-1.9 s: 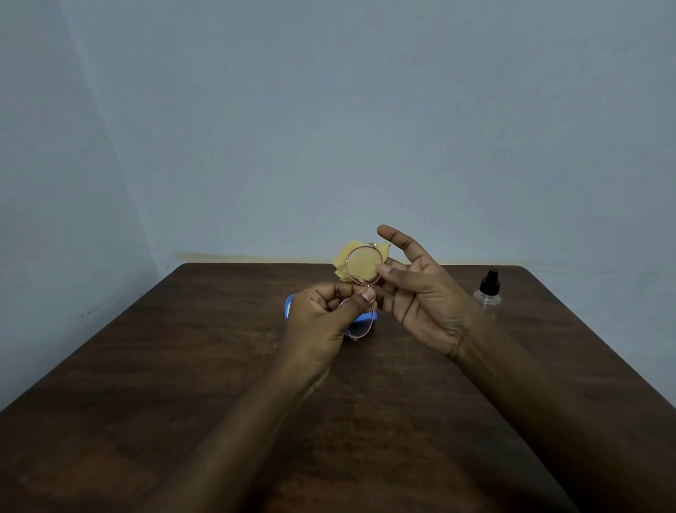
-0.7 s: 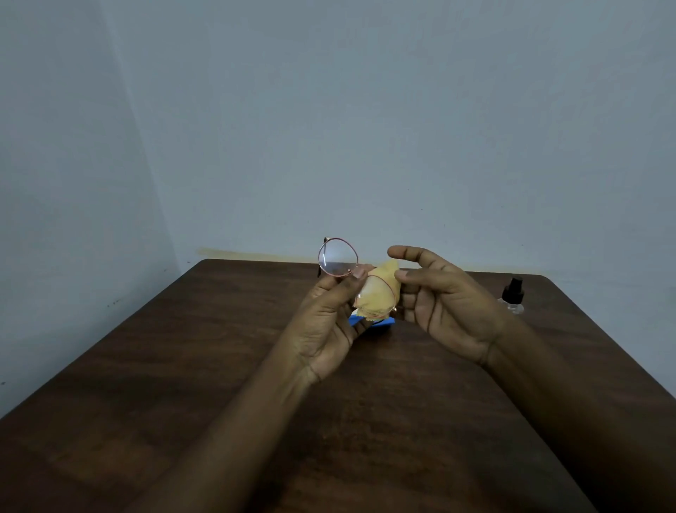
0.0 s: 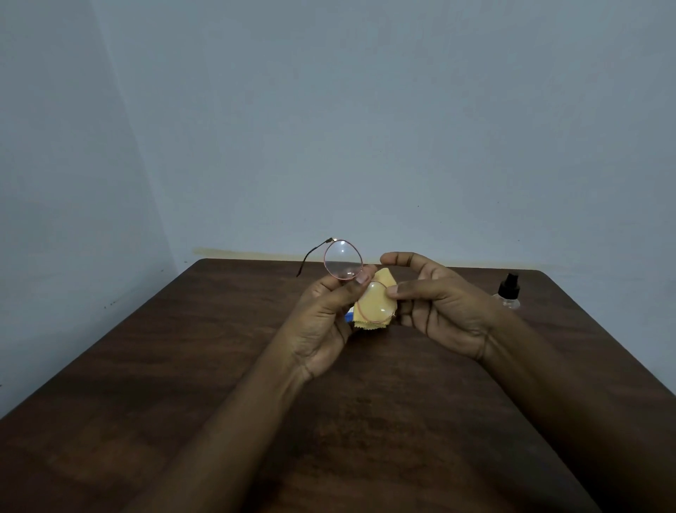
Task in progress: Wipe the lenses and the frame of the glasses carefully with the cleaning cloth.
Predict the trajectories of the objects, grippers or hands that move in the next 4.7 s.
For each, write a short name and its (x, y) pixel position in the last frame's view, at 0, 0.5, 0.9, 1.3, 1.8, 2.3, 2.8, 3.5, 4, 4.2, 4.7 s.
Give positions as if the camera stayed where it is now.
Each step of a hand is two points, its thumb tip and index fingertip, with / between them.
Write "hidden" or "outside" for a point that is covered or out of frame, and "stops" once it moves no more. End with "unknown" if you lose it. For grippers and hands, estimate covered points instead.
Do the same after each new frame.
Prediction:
round wire-frame glasses: (360, 277) (346, 266) (341, 264) (340, 266) (343, 269) (346, 270) (343, 268) (340, 265) (354, 267) (378, 250) (378, 265)
yellow cleaning cloth: (374, 300) (407, 242) (359, 286) (359, 280) (365, 288) (364, 290) (372, 294) (399, 265) (395, 277) (416, 261) (412, 257)
left hand: (369, 279)/(380, 273) (353, 267)/(356, 262) (352, 267)/(357, 263) (352, 268)/(354, 266) (354, 274)/(357, 269) (356, 275)/(364, 268) (354, 270)/(356, 267) (348, 263)/(347, 260) (364, 272)/(369, 269) (389, 326)/(392, 323) (297, 234)/(326, 266)
right hand: (387, 296)/(375, 263) (406, 250)/(430, 213) (386, 293)/(364, 278) (392, 294)/(367, 271) (384, 299)/(364, 286) (396, 296)/(367, 282) (395, 298)/(372, 288) (421, 254)/(394, 245) (391, 272)/(381, 274) (414, 256)/(402, 257) (416, 256)/(401, 247)

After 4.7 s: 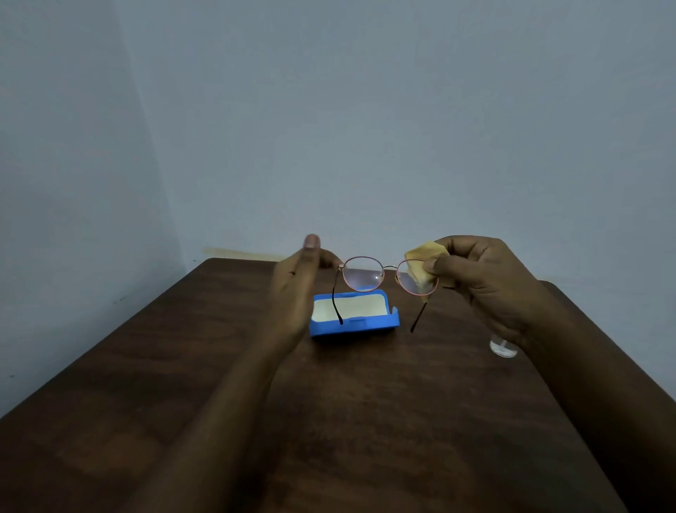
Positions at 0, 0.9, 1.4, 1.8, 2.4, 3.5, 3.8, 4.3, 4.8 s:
round wire-frame glasses: (390, 272) (380, 272) (371, 277) (374, 303) (367, 300) (365, 301) (360, 292) (358, 292) (362, 300)
yellow cleaning cloth: (425, 264) (420, 266) (417, 290) (409, 317) (388, 331) (399, 334) (392, 319) (376, 296) (374, 324)
left hand: (311, 238)/(338, 271) (329, 245)/(337, 271) (318, 246)/(330, 267) (326, 256)/(351, 272) (316, 258)/(346, 264) (318, 254)/(342, 268) (314, 249)/(328, 262) (314, 249)/(334, 257) (321, 253)/(334, 265)
right hand: (429, 263)/(414, 255) (421, 263)/(410, 255) (412, 276)/(398, 276) (400, 293)/(385, 305) (391, 327)/(374, 314) (383, 325)/(381, 293) (396, 289)/(385, 283) (397, 274)/(383, 274) (385, 324)/(371, 296)

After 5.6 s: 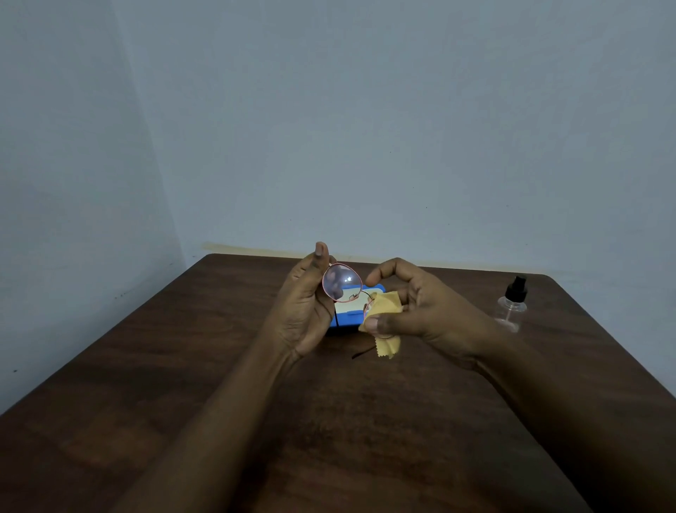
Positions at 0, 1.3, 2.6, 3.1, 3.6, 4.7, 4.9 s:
round wire-frame glasses: (363, 296) (360, 293) (363, 285) (369, 273) (386, 320) (338, 312) (341, 314)
yellow cleaning cloth: (384, 322) (378, 318) (389, 311) (417, 290) (413, 283) (399, 281) (397, 281)
left hand: (324, 250)/(342, 263) (317, 246)/(331, 260) (314, 244)/(329, 256) (306, 234)/(334, 267) (380, 281)/(379, 295) (346, 309)/(348, 325) (348, 310)/(351, 326)
right hand: (367, 326)/(368, 287) (387, 321)/(379, 276) (390, 276)/(387, 269) (408, 248)/(408, 236) (405, 247)/(409, 236) (411, 259)/(387, 261) (406, 260)/(389, 255)

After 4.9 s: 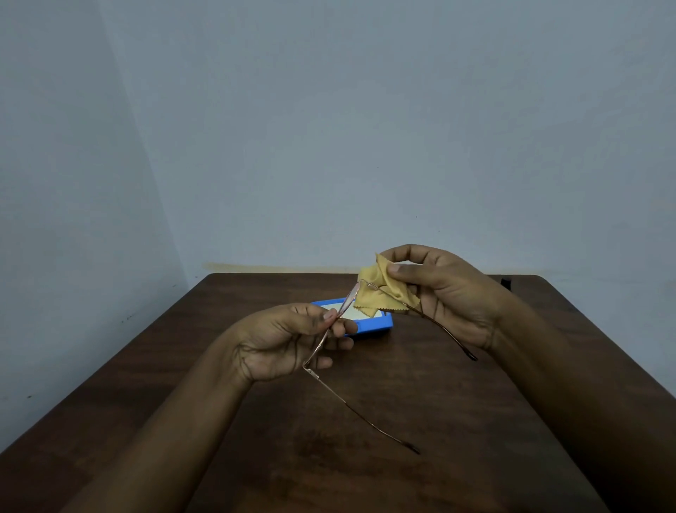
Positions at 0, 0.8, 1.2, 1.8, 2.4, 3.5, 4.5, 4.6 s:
round wire-frame glasses: (333, 323) (313, 313) (299, 307) (297, 272) (335, 277) (317, 277) (334, 263) (341, 266)
yellow cleaning cloth: (383, 289) (399, 304) (411, 300) (435, 264) (355, 323) (414, 317) (376, 300) (383, 291)
left hand: (339, 319)/(343, 333) (319, 316)/(320, 324) (305, 310)/(309, 316) (298, 266)/(305, 276) (340, 275)/(345, 276) (320, 271)/(327, 278) (332, 262)/(353, 264) (340, 269)/(361, 276)
right hand: (391, 269)/(375, 265) (393, 289)/(388, 275) (405, 287)/(397, 272) (441, 255)/(445, 248) (353, 327)/(352, 314) (411, 319)/(406, 314) (378, 284)/(368, 279) (388, 273)/(380, 265)

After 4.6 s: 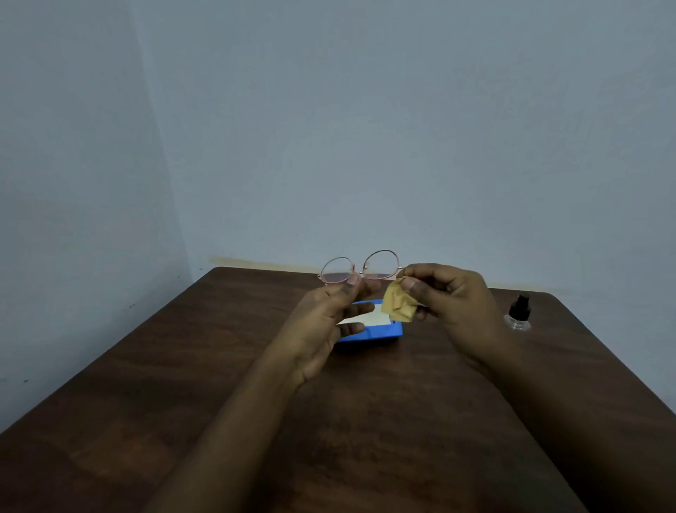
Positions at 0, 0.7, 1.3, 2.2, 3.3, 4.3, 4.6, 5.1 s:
round wire-frame glasses: (359, 271) (376, 257) (360, 258) (402, 269) (389, 262) (383, 267) (353, 263) (350, 260)
yellow cleaning cloth: (401, 300) (415, 289) (418, 278) (416, 287) (403, 295) (403, 290) (399, 340) (390, 405)
left hand: (359, 274)/(378, 283) (327, 269)/(334, 272) (321, 266)/(325, 268) (360, 296)/(363, 298) (360, 297)/(364, 299) (344, 286)/(347, 282) (314, 278)/(316, 278) (309, 276)/(311, 276)
right hand: (407, 281)/(400, 273) (419, 273)/(412, 273) (417, 275)/(423, 267) (418, 277)/(419, 273) (402, 293)/(398, 288) (408, 284)/(405, 281) (401, 330)/(401, 325) (393, 382)/(385, 379)

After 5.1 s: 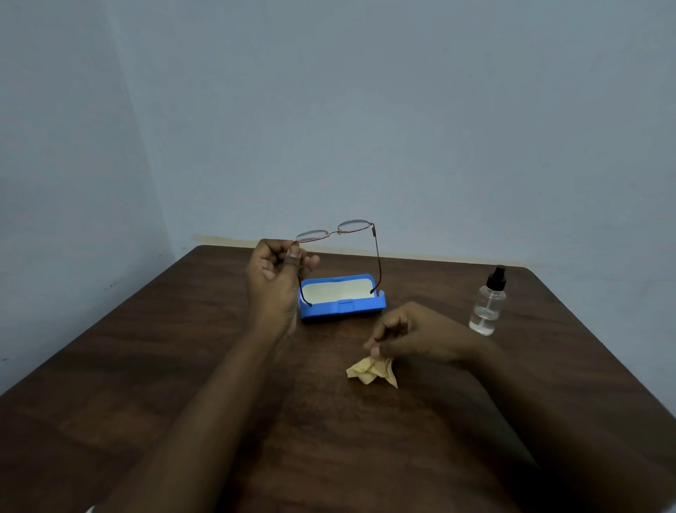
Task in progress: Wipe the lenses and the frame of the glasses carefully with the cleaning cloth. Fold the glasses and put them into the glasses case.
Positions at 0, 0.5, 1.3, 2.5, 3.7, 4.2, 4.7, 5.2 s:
round wire-frame glasses: (334, 233) (359, 243) (363, 272) (359, 297) (352, 291) (349, 288) (341, 293) (340, 295)
left hand: (294, 249)/(295, 249) (318, 252)/(317, 253) (316, 269)/(325, 267) (340, 296)/(344, 298) (348, 291)/(350, 294) (349, 296)/(348, 293) (324, 274)/(327, 270) (340, 290)/(349, 283)
right hand: (376, 349)/(368, 347) (405, 260)/(401, 253) (401, 255)/(389, 252) (383, 274)/(368, 261) (360, 290)/(363, 291) (362, 295)/(360, 289) (373, 275)/(361, 282) (368, 276)/(357, 275)

